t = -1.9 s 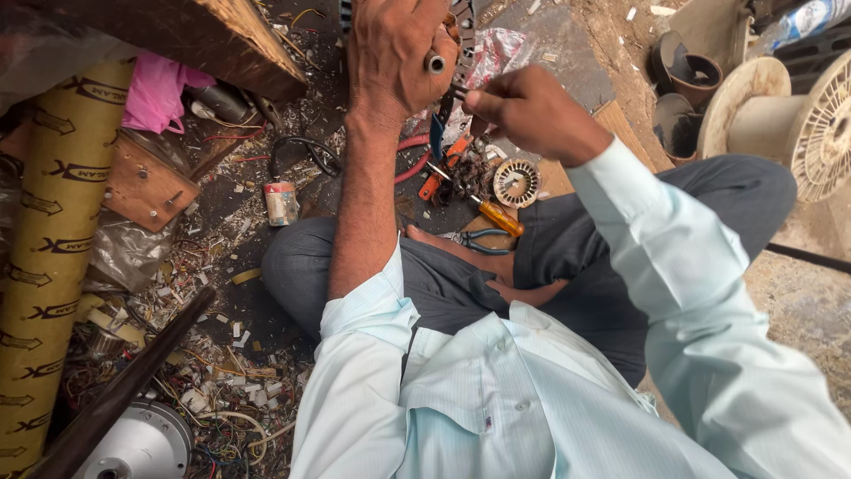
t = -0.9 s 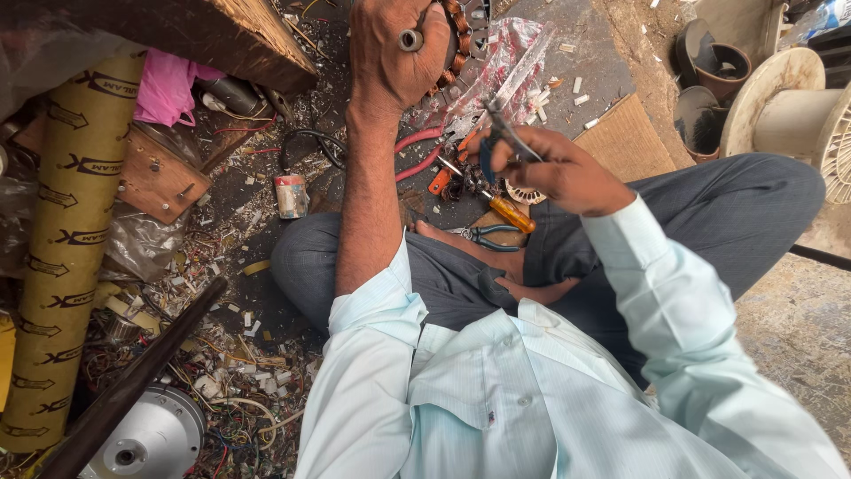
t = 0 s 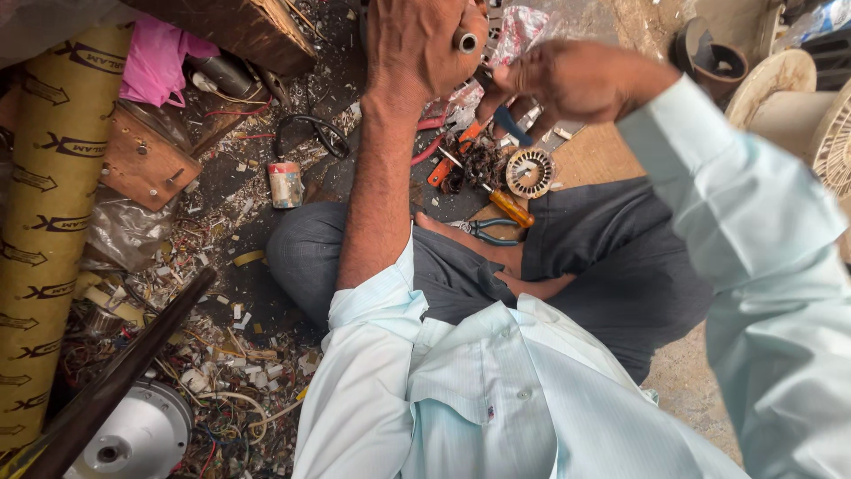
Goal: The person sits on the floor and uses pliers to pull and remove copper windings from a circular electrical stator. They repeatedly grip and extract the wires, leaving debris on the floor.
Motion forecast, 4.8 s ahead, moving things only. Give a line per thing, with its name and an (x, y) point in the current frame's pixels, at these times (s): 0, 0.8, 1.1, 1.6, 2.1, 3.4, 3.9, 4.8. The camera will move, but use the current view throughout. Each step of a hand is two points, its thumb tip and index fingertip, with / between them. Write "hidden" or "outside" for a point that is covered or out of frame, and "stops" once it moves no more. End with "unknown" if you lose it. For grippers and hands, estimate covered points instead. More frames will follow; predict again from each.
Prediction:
round copper-wound stator with shaft and slotted housing: (449, 33) outside (440, 13) (437, 31) (414, 76) (433, 39) (418, 65) (425, 69)
large blue-handled pliers: (507, 106) (499, 168) (493, 173) (509, 161) (511, 156) (510, 164) (463, 143) (461, 144)
left hand: (462, 9)/(454, 16) outside outside (438, 11)/outside (414, 50)/outside (450, 19)/outside (437, 40)/outside (442, 41)/(445, 2)
right hand: (494, 75)/(484, 117) (494, 179)/(489, 175) (491, 184)/(482, 189) (504, 172)/(492, 179) (504, 170)/(492, 168) (512, 165)/(502, 147) (476, 140)/(460, 172) (436, 172)/(442, 174)

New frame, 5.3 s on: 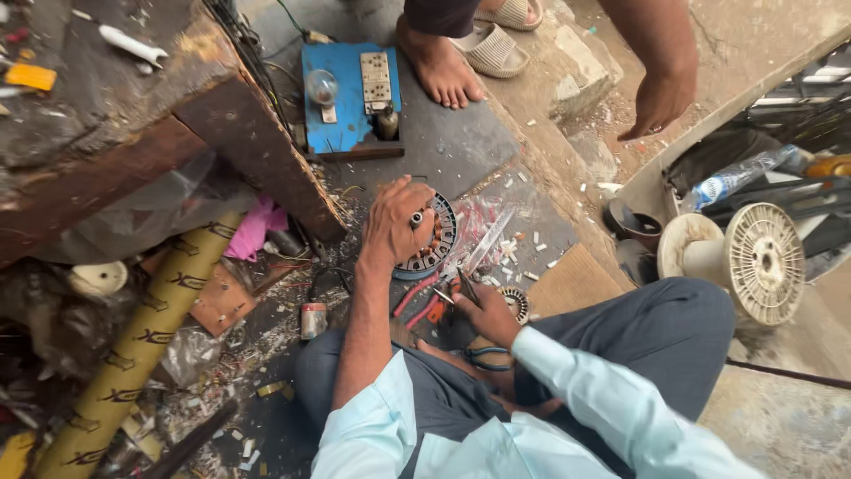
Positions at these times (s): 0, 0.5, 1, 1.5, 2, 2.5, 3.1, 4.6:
round copper-wound stator with shaft and slotted housing: (415, 232) (419, 232) (417, 225) (417, 215) (415, 213) (413, 214) (419, 221) (419, 233)
large blue-handled pliers: (468, 289) (478, 347) (485, 345) (481, 287) (458, 263) (449, 257) (454, 274) (539, 257)
left hand: (426, 212)/(430, 193) (430, 210)/(432, 191) (429, 206)/(427, 184) (430, 197)/(425, 178) (427, 195)/(423, 177) (425, 197)/(421, 176) (428, 205)/(427, 184) (440, 213)/(426, 192)
right hand: (457, 299)/(464, 297) (479, 356)/(483, 346) (489, 349)/(485, 335) (490, 313)/(487, 319) (468, 265)/(455, 276) (457, 242)/(447, 264) (433, 286)/(442, 287) (580, 293)/(543, 281)

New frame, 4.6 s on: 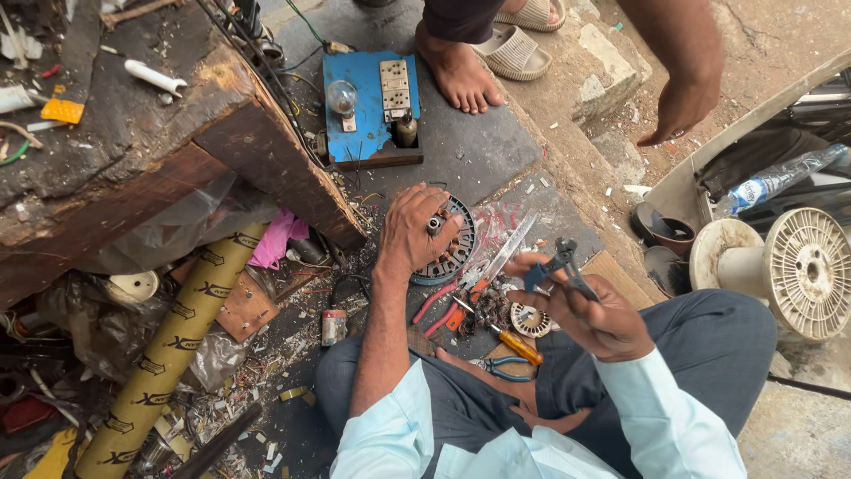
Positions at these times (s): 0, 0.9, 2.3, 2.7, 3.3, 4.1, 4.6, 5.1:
round copper-wound stator with shaft and slotted housing: (435, 237) (432, 219) (430, 225) stops
large blue-handled pliers: (558, 269) (482, 262) (464, 259) (461, 263) (456, 264) (481, 290) (492, 301) (548, 307)
left hand: (457, 218)/(444, 196) (444, 203)/(439, 184) (434, 209)/(433, 217) unknown
right hand: (601, 309)/(561, 294) (493, 264)/(483, 280) (449, 273)/(466, 285) (443, 276)/(458, 281) (440, 286)/(462, 299) (477, 311)/(482, 301) (518, 307)/(493, 307) (574, 319)/(563, 345)

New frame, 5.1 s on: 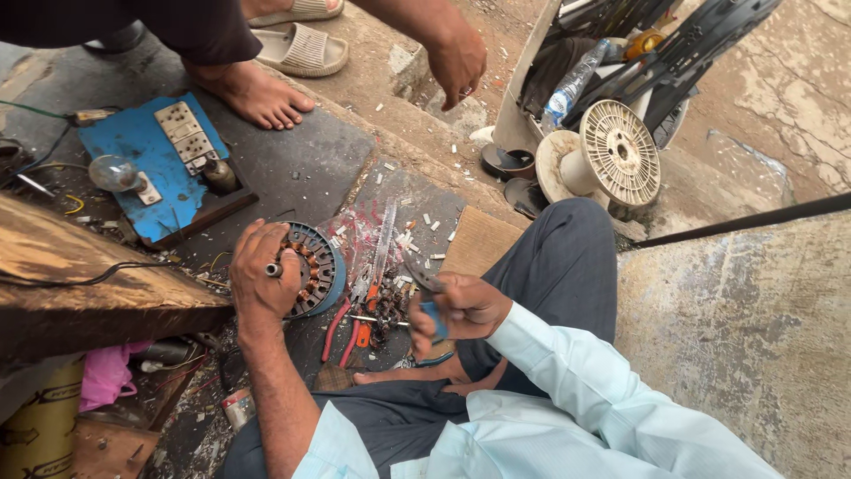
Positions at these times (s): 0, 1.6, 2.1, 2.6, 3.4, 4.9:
large blue-handled pliers: (427, 290) (353, 288) (345, 288) (354, 284) (411, 310) (361, 297)
left hand: (285, 252)/(282, 227) (284, 247)/(276, 223) (289, 242)/(281, 220) (303, 244)/(296, 236) (289, 240)/(280, 223) (306, 238)/(290, 224)
right hand: (452, 291)/(457, 316) (360, 280)/(365, 304) (339, 288)/(350, 295) (341, 313)/(365, 305) (411, 323)/(422, 322) (369, 311)/(362, 324)

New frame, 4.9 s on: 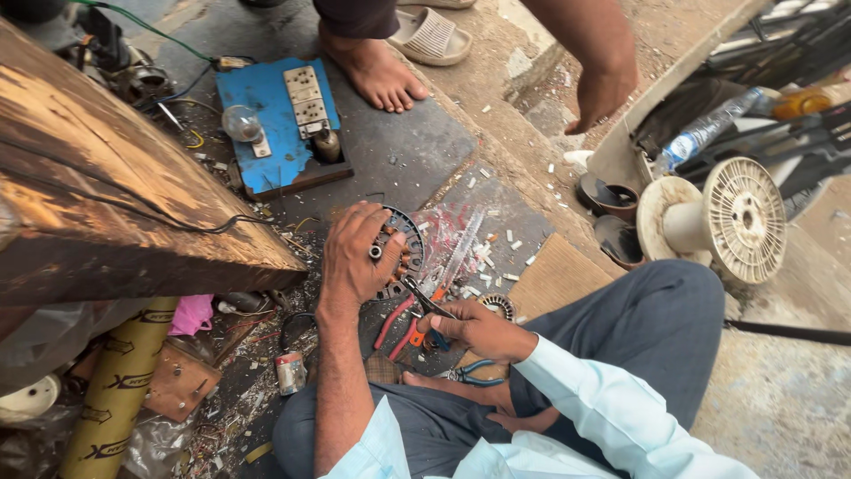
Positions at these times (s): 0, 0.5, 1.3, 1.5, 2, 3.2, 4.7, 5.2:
large blue-handled pliers: (427, 303) (427, 307) (420, 295) (415, 292) (414, 291) (452, 345) (421, 285) (412, 277)
right hand: (433, 321)/(420, 329) (431, 315)/(416, 325) (430, 299)/(421, 321) (431, 281)/(415, 300) (411, 297)/(409, 297) (453, 364)/(454, 360) (425, 268)/(416, 289) (398, 302)/(410, 305)

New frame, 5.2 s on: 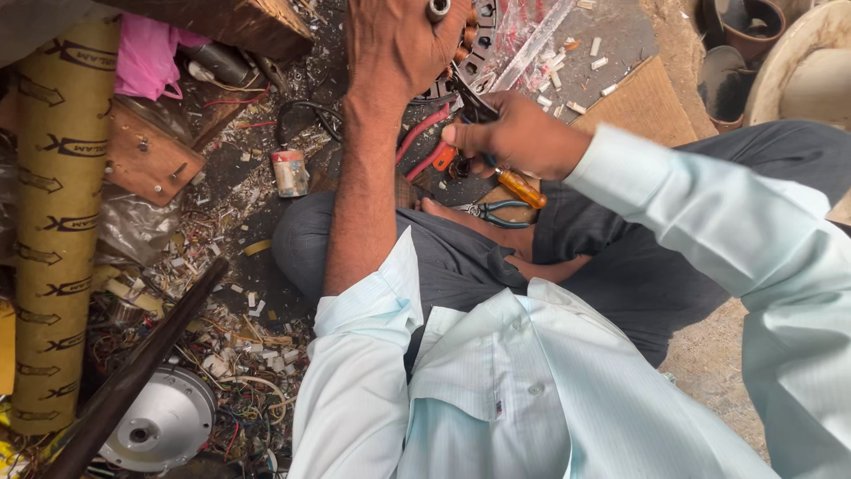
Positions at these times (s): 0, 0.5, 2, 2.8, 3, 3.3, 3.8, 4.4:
large blue-handled pliers: (473, 104) (500, 146) (499, 136) (493, 126) (495, 126) (494, 129) (487, 133) (495, 123)
right hand: (449, 133)/(459, 142) (477, 163)/(497, 168) (513, 147)/(487, 163) (522, 120)/(483, 146) (523, 122)/(484, 141) (532, 120)/(478, 139) (493, 160)/(473, 162) (513, 137)/(483, 140)

